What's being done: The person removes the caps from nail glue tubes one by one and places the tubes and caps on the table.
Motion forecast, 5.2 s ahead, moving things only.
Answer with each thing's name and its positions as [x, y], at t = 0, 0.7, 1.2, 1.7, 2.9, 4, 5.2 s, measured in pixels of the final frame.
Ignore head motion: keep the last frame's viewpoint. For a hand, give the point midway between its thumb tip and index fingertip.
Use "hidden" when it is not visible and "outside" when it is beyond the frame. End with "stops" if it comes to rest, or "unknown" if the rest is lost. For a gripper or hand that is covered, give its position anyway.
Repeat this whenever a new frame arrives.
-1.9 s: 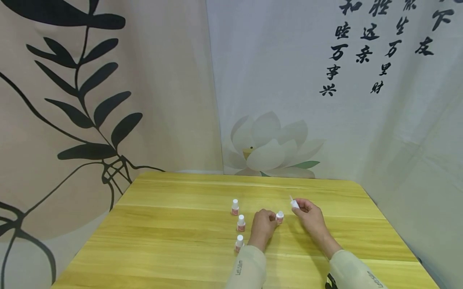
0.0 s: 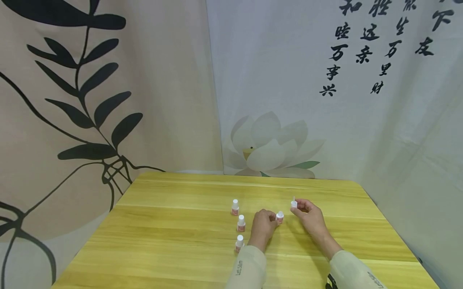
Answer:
white brush cap: [294, 205] [295, 206] [294, 209] [295, 214] [294, 218] stops
pink-labelled nail glue bottle: [280, 218] [280, 219] [280, 219] [279, 218] [289, 222] stops
left hand: [275, 221] [275, 222] [275, 221] [274, 221] [273, 223] [277, 213] [245, 174]
right hand: [288, 204] [289, 206] [288, 209] [288, 216] [288, 221] [301, 206] [266, 182]

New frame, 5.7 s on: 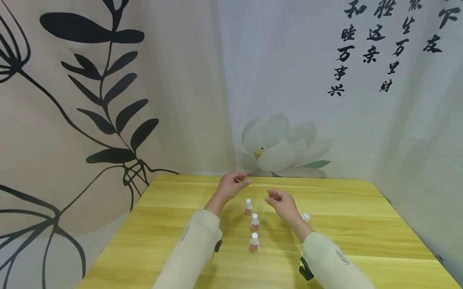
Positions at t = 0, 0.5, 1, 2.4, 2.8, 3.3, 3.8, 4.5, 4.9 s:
left hand: [245, 180] [240, 189] [240, 195] [245, 200] stops
right hand: [263, 195] [257, 201] [251, 206] [245, 211] stops

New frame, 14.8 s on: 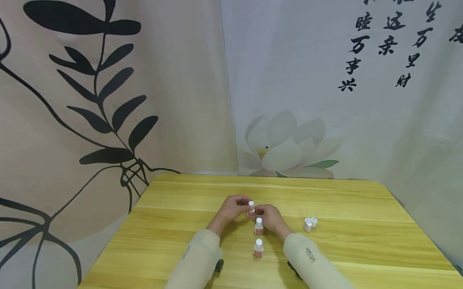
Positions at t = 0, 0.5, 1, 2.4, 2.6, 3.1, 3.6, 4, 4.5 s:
white brush cap: [251, 205] [251, 205] [250, 204] [250, 200] [249, 199] [246, 198] [243, 198] [241, 201] [240, 203]
left hand: [248, 205] [248, 204] [247, 205] [247, 201] [247, 200] [244, 197] [242, 199] [239, 201] [237, 203]

